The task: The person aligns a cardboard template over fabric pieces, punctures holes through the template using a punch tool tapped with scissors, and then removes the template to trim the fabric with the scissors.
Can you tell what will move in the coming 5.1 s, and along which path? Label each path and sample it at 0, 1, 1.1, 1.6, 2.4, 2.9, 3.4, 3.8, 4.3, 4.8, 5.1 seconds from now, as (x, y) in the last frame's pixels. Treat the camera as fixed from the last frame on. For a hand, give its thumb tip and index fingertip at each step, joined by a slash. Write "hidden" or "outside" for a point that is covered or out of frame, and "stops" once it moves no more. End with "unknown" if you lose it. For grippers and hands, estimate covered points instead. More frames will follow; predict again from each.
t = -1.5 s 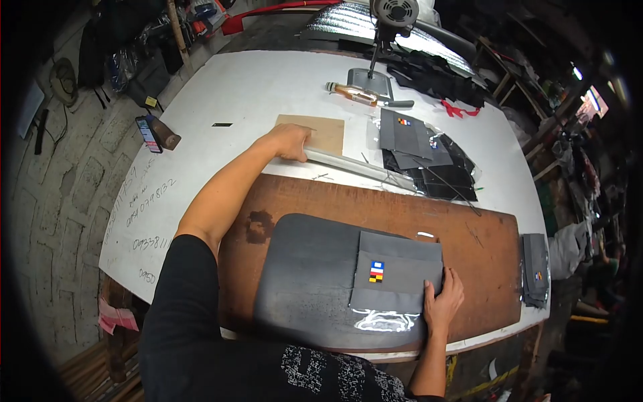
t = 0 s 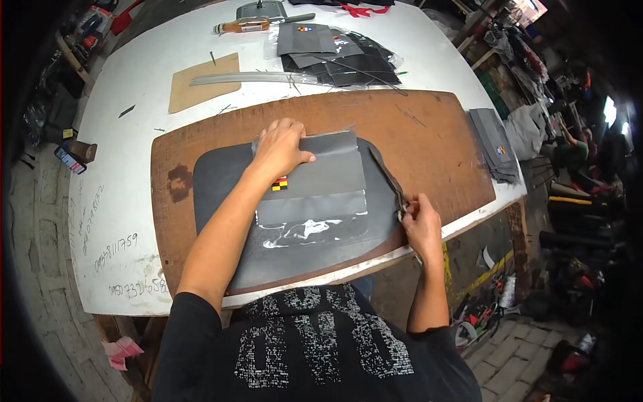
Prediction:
grey fabric panel with colorful logo: (310, 181) (301, 144) (290, 149) (265, 149) (261, 147) (258, 142) (211, 122) (215, 125) (224, 127) stops
metal scissors: (393, 186) (384, 112) (376, 112) (355, 122) (344, 125) (348, 124) (320, 131) (312, 154) (311, 150) (312, 154) (315, 155)
left hand: (309, 157)/(298, 136) (224, 134)/(231, 130) (238, 144)/(249, 136) (228, 144)/(231, 140) (224, 142)/(227, 140) (215, 137)/(219, 134) (166, 132)/(171, 127) (167, 132)/(175, 128) (174, 132)/(180, 128) stops
right hand: (406, 212)/(409, 198) (346, 140)/(349, 119) (340, 141)/(344, 122) (326, 148)/(339, 137) (312, 167)/(326, 144) (316, 163)/(330, 142) (304, 175)/(313, 162) (296, 199)/(305, 180) (293, 196)/(304, 178) (294, 193)/(306, 178) (297, 192)/(307, 181)

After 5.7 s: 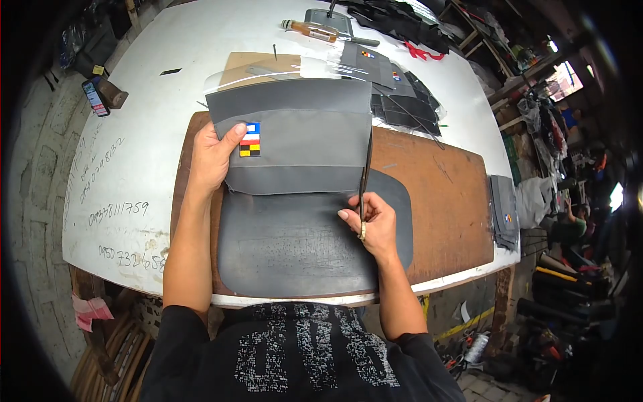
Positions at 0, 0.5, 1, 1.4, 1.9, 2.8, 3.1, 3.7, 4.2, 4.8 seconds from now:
grey fabric panel with colorful logo: (294, 137) (296, 138) (299, 142) (300, 142) (304, 146) (306, 144) (313, 148) (325, 159) (358, 186) (365, 193)
metal scissors: (365, 183) (365, 181) (367, 181) (368, 180) (372, 182) (393, 189) (423, 197) stops
left hand: (240, 123)/(247, 119) (243, 124)/(249, 121) (248, 126)/(253, 123) (248, 127)/(254, 124) (253, 130)/(259, 127) (241, 122)/(258, 119) (248, 124)/(269, 124) (267, 136)/(276, 138) (366, 218)/(385, 151) (355, 201)/(364, 130)
right hand: (338, 211)/(349, 205) (339, 210)/(350, 203) (342, 208)/(353, 202) (342, 206)/(353, 203) (344, 200)/(354, 198) (397, 224)/(411, 184) (398, 178)/(406, 164) (385, 169)/(378, 169) (386, 200)/(377, 190) (386, 192)/(382, 181)

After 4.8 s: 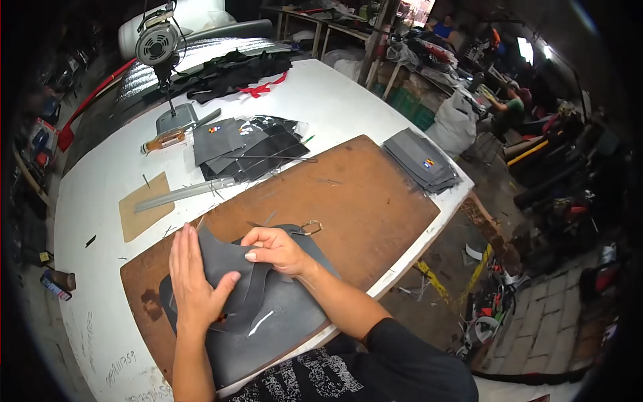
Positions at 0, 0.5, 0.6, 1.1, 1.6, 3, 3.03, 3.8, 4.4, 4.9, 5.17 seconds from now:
grey fabric panel with colorful logo: (231, 269) (239, 275) (222, 268) (165, 240) (176, 232) (176, 241) (176, 241) (175, 242) (200, 260) (199, 261) (189, 255)
left hand: (233, 278)/(193, 228) (245, 280)/(225, 250) (228, 268)/(216, 248) (160, 220)/(153, 198) (156, 205)/(152, 194) (152, 213)/(149, 198) (152, 213)/(150, 197) (152, 214)/(151, 202) (194, 225)/(194, 221) (192, 226)/(187, 210) (188, 223)/(185, 212)
right hand: (249, 256)/(241, 250) (240, 256)/(233, 247) (232, 242)/(226, 225) (184, 259)/(171, 204) (192, 209)/(196, 209) (188, 219)/(195, 216) (188, 218)/(196, 216) (188, 218)/(195, 218) (196, 221)/(196, 212) (202, 218)/(207, 216) (200, 217)/(203, 217)

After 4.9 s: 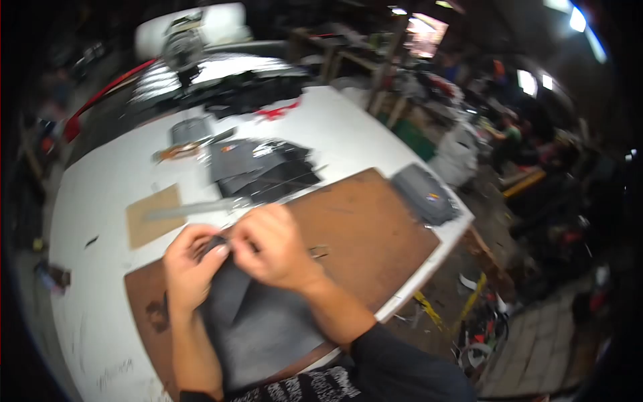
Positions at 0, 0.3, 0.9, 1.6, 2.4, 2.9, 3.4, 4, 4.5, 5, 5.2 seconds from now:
grey fabric panel with colorful logo: (229, 281) (218, 275) (218, 277) (224, 279) (223, 294) (215, 293) (228, 294) (229, 295) (229, 295) (226, 289) (262, 294)
metal scissors: (318, 252) hidden hidden (304, 257) (326, 262) (339, 220) (299, 252) (293, 252) (296, 252) (321, 225) (325, 239)
left hand: (222, 247)/(217, 231) (218, 243)/(215, 232) (216, 237)/(218, 230) (227, 247)/(228, 244) (228, 250)/(229, 243) (222, 250)/(222, 245) (237, 263)/(239, 257) (238, 270)/(238, 259) (239, 271)/(241, 260) (239, 268)/(239, 255) (264, 286)/(268, 260)
right hand: (236, 241)/(243, 239) (233, 239)/(238, 240) (234, 238)/(239, 235) (316, 281)/(314, 259) (321, 278)/(312, 259) (341, 256)/(336, 238) (301, 294)/(312, 262) (293, 285)/(303, 258) (294, 282)/(301, 263) (317, 261)/(329, 243) (335, 256)/(336, 241)

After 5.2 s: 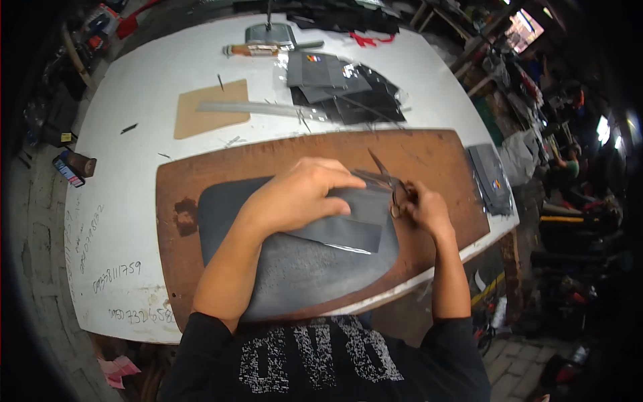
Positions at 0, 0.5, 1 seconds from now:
grey fabric panel with colorful logo: (337, 221) (339, 219) (360, 205)
left hand: (343, 213)/(356, 185) (328, 218)/(340, 170) (338, 203)/(338, 148)
right hand: (405, 204)/(411, 188) (403, 230)/(397, 219) (390, 214)/(393, 218)

